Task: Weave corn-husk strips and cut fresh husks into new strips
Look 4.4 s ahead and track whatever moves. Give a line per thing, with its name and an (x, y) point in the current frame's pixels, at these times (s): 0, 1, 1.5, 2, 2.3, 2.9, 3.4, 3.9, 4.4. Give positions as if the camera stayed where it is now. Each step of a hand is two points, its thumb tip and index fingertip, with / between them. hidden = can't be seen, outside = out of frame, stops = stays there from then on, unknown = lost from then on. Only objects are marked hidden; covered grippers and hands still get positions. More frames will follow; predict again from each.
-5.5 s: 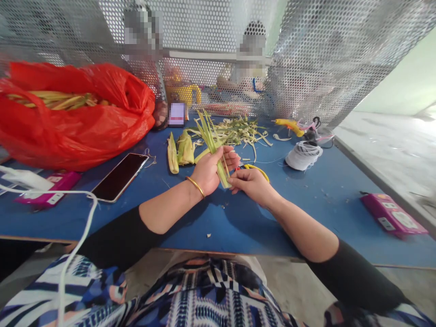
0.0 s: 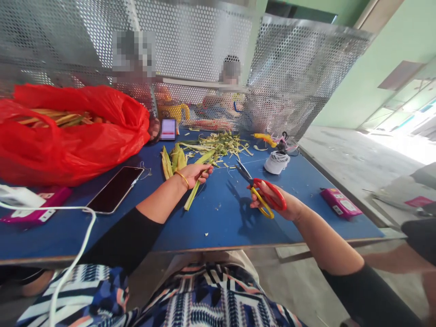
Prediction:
bundle of green corn-husk strips: (196, 186) (196, 185) (198, 182) (200, 183) (200, 184) (200, 183) (201, 176) (195, 169) (201, 180)
scissors with red and yellow handles: (258, 190) (246, 188) stops
thin white thread: (245, 163) (242, 169) (235, 166) (227, 163) (223, 161) (228, 160) (224, 162) (224, 163) (225, 167)
left hand: (210, 166)/(212, 166) (213, 166)/(211, 167) (218, 164)/(216, 167) (218, 162)/(218, 165) (217, 163)/(219, 166) (221, 168)/(220, 170) (213, 174)/(216, 179) (213, 159)/(212, 167) (219, 179)/(219, 184)
right hand: (254, 182)/(248, 191) (245, 192)/(247, 191) (208, 172)/(209, 170) (218, 166)/(222, 169) (226, 158)/(228, 162) (235, 153)/(235, 158) (229, 158)/(225, 164) (229, 164)/(228, 170) (226, 162)/(227, 169)

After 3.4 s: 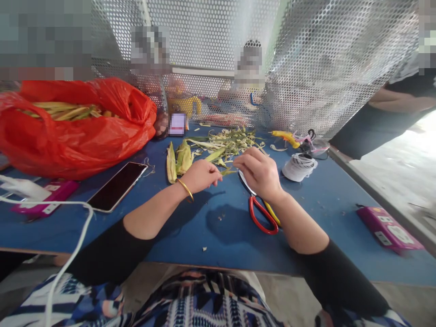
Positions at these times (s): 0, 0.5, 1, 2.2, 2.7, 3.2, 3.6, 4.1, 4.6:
bundle of green corn-husk strips: (204, 179) (198, 171) (204, 183) (197, 175) (203, 170) (197, 174) (208, 169) (207, 182) (205, 171)
thin white thread: (232, 165) (232, 166) (232, 170) hidden hidden hidden hidden hidden (266, 172)
left hand: (219, 177)/(221, 184) (219, 161)/(217, 170) (225, 184)/(225, 190) (218, 171)/(217, 178) (222, 159)/(220, 169) (218, 167)/(218, 174) (226, 165)/(227, 172) (222, 188)/(223, 195) (218, 165)/(221, 171)
right hand: (237, 161)/(233, 169) (238, 167)/(237, 173) (234, 165)/(234, 173) (226, 171)/(228, 181) (235, 158)/(238, 165) (222, 176)/(224, 186) (234, 162)/(239, 165) (226, 172)/(232, 178) (226, 165)/(227, 171)

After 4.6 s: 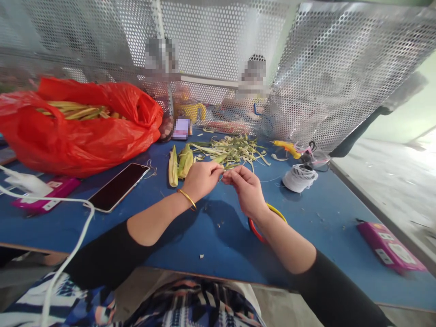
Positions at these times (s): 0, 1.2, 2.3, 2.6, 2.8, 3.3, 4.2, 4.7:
bundle of green corn-husk strips: (206, 176) (224, 211) (213, 222) (213, 223) (213, 223) (214, 222) (215, 214) (211, 210)
left hand: (220, 171)/(222, 177) (221, 179)/(222, 186) (229, 199)/(227, 193) (233, 198)/(228, 195) (233, 199)/(226, 194) (236, 197)/(225, 193) (229, 189)/(222, 184) (224, 184)/(223, 181)
right hand: (228, 172)/(229, 177) (230, 176)/(230, 181) (226, 190)/(229, 194) (227, 179)/(226, 180) (225, 189)/(226, 187) (225, 183)/(229, 184) (228, 188)/(223, 181) (226, 186)/(225, 184)

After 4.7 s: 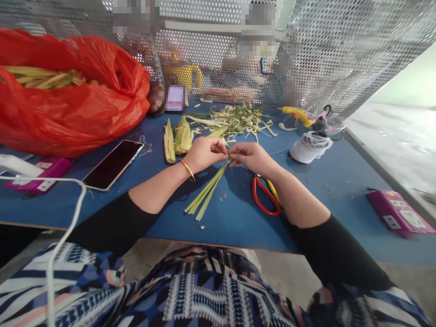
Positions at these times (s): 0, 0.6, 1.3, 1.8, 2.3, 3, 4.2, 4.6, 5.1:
bundle of green corn-husk strips: (213, 184) (207, 180) (212, 178) (211, 177) (214, 173) (212, 171) (211, 180) (211, 179) (214, 171)
left hand: (226, 158)/(224, 154) (225, 152)/(228, 155) (223, 152)/(226, 154) (224, 151)/(226, 153) (222, 152)/(224, 156) (226, 144)/(224, 148) (221, 145)/(219, 150) (224, 142)/(222, 148) (236, 144)/(227, 148)
right hand: (228, 159)/(227, 158) (225, 158)/(224, 157) (230, 151)/(228, 155) (228, 149)/(229, 154) (236, 143)/(239, 146) (232, 139)/(237, 149) (220, 155)/(222, 154) (221, 151)/(226, 150) (227, 145)/(227, 148)

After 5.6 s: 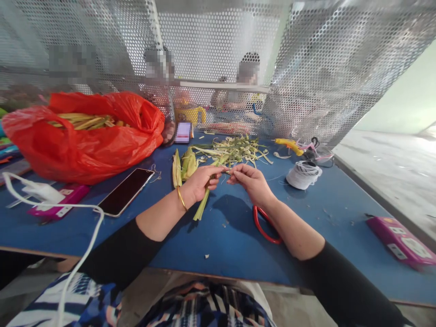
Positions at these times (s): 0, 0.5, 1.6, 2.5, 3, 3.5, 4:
bundle of green corn-husk strips: (206, 192) (198, 178) (194, 173) (198, 175) (203, 188) (205, 188) (211, 189)
scissors with red and yellow handles: (261, 214) (264, 210) (235, 202) (239, 195) (248, 203) stops
left hand: (227, 169)/(227, 172) (218, 160)/(213, 166) (211, 158)/(212, 165) (215, 163)/(215, 168) (222, 163)/(219, 168) (216, 159)/(221, 168) (218, 165)/(224, 164)
right hand: (231, 172)/(230, 174) (255, 195)/(252, 190) (260, 184)/(226, 196) (239, 174)/(224, 193) (245, 197)/(248, 202) (237, 158)/(238, 165) (224, 173)/(215, 170)

